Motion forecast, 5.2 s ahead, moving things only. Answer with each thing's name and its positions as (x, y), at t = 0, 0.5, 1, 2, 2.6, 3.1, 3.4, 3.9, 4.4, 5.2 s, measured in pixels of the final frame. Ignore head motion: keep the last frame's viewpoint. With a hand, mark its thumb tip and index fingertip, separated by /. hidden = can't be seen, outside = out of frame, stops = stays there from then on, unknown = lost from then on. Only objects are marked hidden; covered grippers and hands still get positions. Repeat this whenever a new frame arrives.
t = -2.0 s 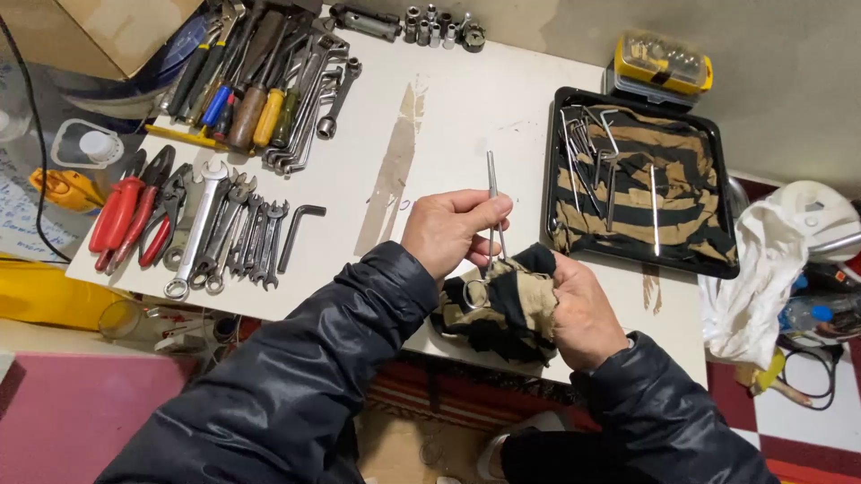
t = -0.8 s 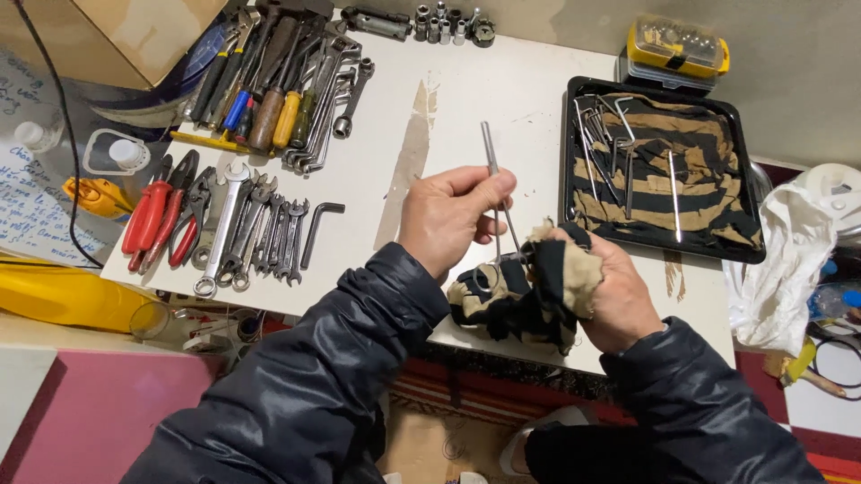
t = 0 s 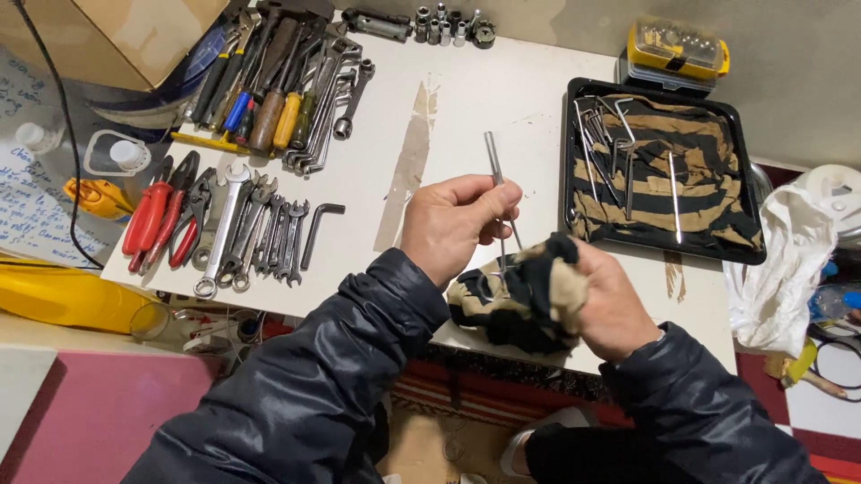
steel ring-handled forceps: (504, 215) (502, 203) (478, 193) (503, 208) (499, 191) (510, 193) (496, 182) (529, 188) (540, 194) (584, 219)
black and tan striped rag: (525, 296) (528, 276) (527, 280) (543, 280) (540, 281) (538, 285) (538, 284) (543, 288) (551, 291) (555, 268)
left hand: (517, 187)/(516, 190) (511, 184)/(507, 193) (473, 176)/(480, 166) (516, 190)/(518, 198) (493, 168)/(494, 173) (500, 172)/(504, 173) (480, 155)/(488, 162) (538, 217)/(539, 213) (537, 248)/(544, 225) (535, 262)/(544, 247)
right hand: (527, 266)/(517, 273) (559, 250)/(556, 251) (510, 268)/(522, 265) (565, 232)/(561, 275) (568, 230)/(550, 237) (543, 239)/(541, 240) (564, 243)/(560, 241) (570, 226)/(564, 237) (557, 235)/(559, 255) (556, 240)/(545, 253)

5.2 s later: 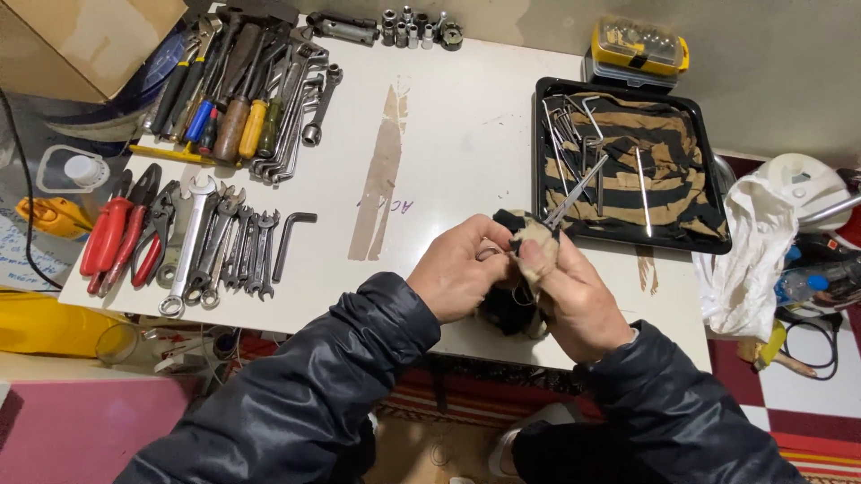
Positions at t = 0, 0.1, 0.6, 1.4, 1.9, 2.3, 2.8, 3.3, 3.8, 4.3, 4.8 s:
steel ring-handled forceps: (553, 218) (551, 219) (554, 220) (575, 227) (580, 216) (581, 217) (578, 223) (576, 210) (567, 234) (571, 230) (564, 231)
black and tan striped rag: (525, 269) (523, 280) (531, 284) (535, 271) (565, 259) (563, 262) (554, 267) (552, 239) (566, 257) stops
left hand: (507, 263)/(515, 247) (506, 264)/(511, 251) (506, 264)/(511, 256) (500, 217)/(499, 225) (512, 221)/(523, 234) (512, 222)/(523, 235) (522, 233)/(531, 238) (507, 224)/(519, 232) (510, 236)/(522, 243) (516, 232)/(528, 241) (523, 257)/(542, 240)
right hand: (524, 241)/(514, 254) (512, 247)/(513, 256) (513, 259)/(516, 258) (528, 223)/(532, 233) (577, 191)/(580, 222) (568, 193)/(569, 219) (555, 201)/(554, 227) (567, 214)/(539, 200) (593, 188)/(582, 213) (612, 191)/(601, 206) (583, 190)/(581, 207)

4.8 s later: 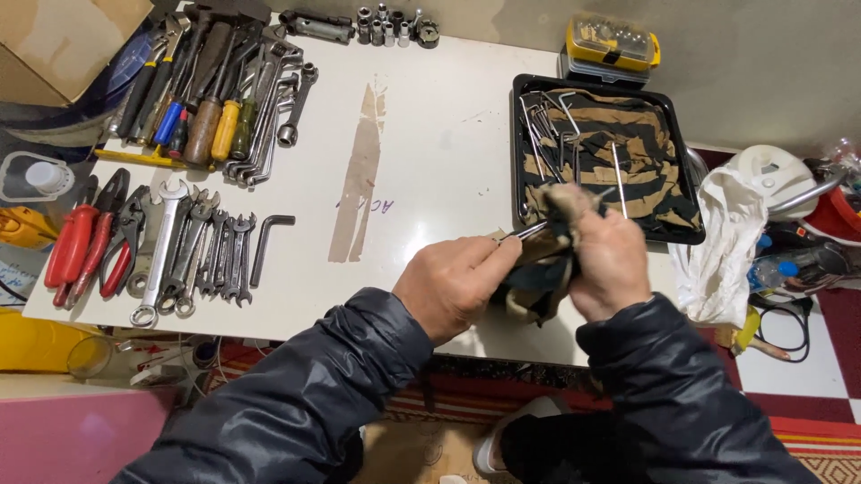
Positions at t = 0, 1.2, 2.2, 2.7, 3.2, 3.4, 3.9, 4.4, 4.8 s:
black and tan striped rag: (546, 253) (543, 257) (561, 243) (564, 243) (554, 248) (551, 252) (548, 248) (554, 246) (528, 257)
left hand: (503, 253)/(521, 236) (498, 233)/(496, 237) (494, 235)/(490, 242) (499, 242)/(492, 249) (510, 253)/(495, 262) (499, 239)/(495, 243) (486, 241)/(488, 255) (488, 236)/(486, 256) (490, 230)/(488, 250)
right hand: (560, 185)/(559, 201) (547, 191)/(552, 209) (588, 172)/(578, 194) (590, 179)/(585, 198) (583, 184)/(574, 206) (574, 191)/(559, 207) (568, 187)/(550, 199) (575, 187)/(565, 202) (528, 208)/(526, 210)

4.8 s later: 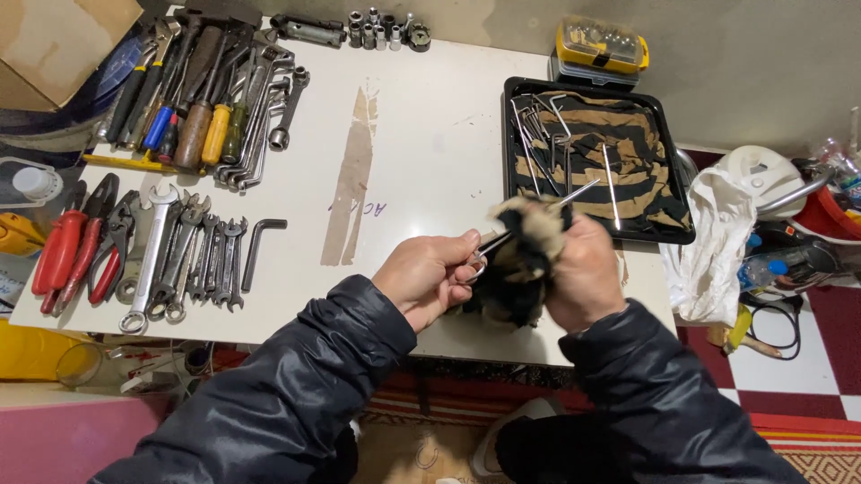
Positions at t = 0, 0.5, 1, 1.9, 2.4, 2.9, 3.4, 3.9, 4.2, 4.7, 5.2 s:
steel ring-handled forceps: (519, 229) (535, 224) (537, 220) (527, 221) (513, 209) (475, 169) (499, 143) (484, 177) (494, 227) (521, 228) (513, 226)
black and tan striped rag: (519, 259) (506, 272) (506, 271) (544, 245) (529, 232) (460, 276) (494, 271) (485, 249) (518, 229) (541, 224) (531, 244)
left hand: (482, 233)/(481, 252) (484, 238)/(489, 259) (485, 237)/(486, 251) (493, 230)/(484, 240) (490, 218)/(479, 226) (447, 176)/(439, 185) (452, 163)/(453, 176) (440, 218)/(441, 233) (474, 235)/(462, 241) (498, 232)/(500, 253) (495, 234)/(477, 247)
right hand: (519, 211)/(517, 212) (479, 232)/(488, 238) (497, 230)/(495, 235) (566, 186)/(559, 199) (554, 166)/(539, 174) (446, 316)/(469, 280) (476, 275)/(483, 244) (484, 250)/(461, 233) (510, 203)/(503, 192) (537, 197)/(526, 197) (516, 215)/(502, 227)

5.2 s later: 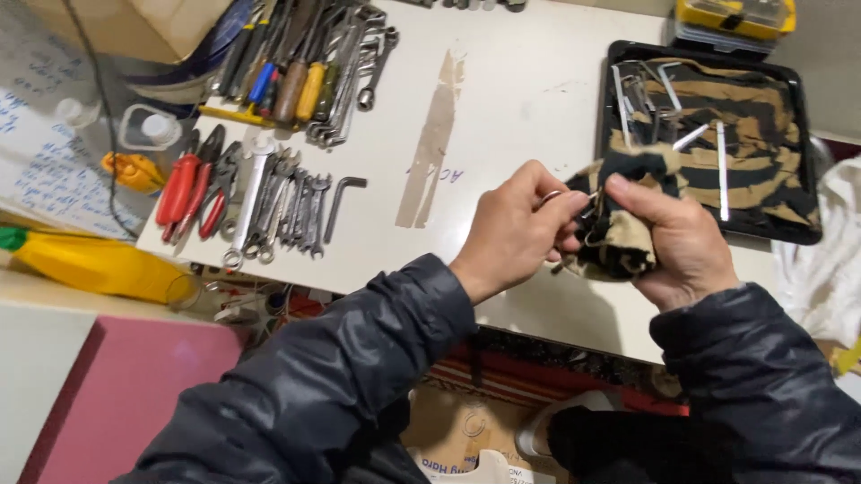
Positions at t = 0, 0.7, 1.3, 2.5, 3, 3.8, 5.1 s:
steel ring-handled forceps: (608, 191) (613, 190) (622, 191) (578, 202) (623, 200) (570, 214) (604, 192)
black and tan striped rag: (623, 215) (643, 190) (647, 191) (615, 219) (671, 207) (612, 212) (633, 216)
left hand: (586, 199)/(564, 211) (568, 193)/(560, 215) (571, 201)/(558, 215) (566, 171)/(579, 246) (572, 217)/(530, 235) (574, 185)/(585, 236) (567, 193)/(572, 217)
right hand: (610, 182)/(591, 194) (650, 155)/(633, 143) (657, 150)/(642, 143) (604, 190)/(597, 176) (653, 173)/(660, 159) (634, 166)/(603, 155) (619, 180)/(615, 162)

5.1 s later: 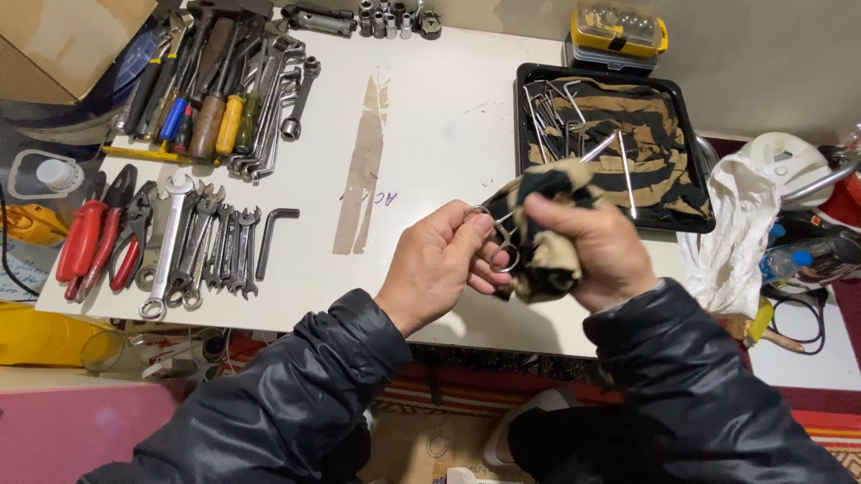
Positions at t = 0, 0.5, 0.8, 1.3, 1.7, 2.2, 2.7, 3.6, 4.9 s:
steel ring-handled forceps: (518, 212) (513, 219) (521, 209) (504, 228) (533, 213) (539, 210) (539, 208) (518, 198) (540, 211)
black and tan striped rag: (548, 231) (537, 235) (528, 243) (525, 247) (558, 216) (566, 207) (566, 204) (525, 247) (565, 210)
left hand: (486, 215)/(494, 237) (485, 218)/(491, 243) (486, 219)/(492, 242) (494, 228)/(486, 248) (490, 229)/(496, 249) (491, 226)/(495, 244) (488, 224)/(497, 244) (485, 214)/(491, 232) (495, 253)/(500, 245)
right hand: (530, 200)/(527, 183) (515, 205)/(517, 190) (497, 220)/(500, 206) (510, 205)/(510, 201) (554, 175)/(542, 170) (569, 164)/(551, 159) (578, 162)/(551, 157) (496, 227)/(499, 214) (583, 160)/(568, 163)

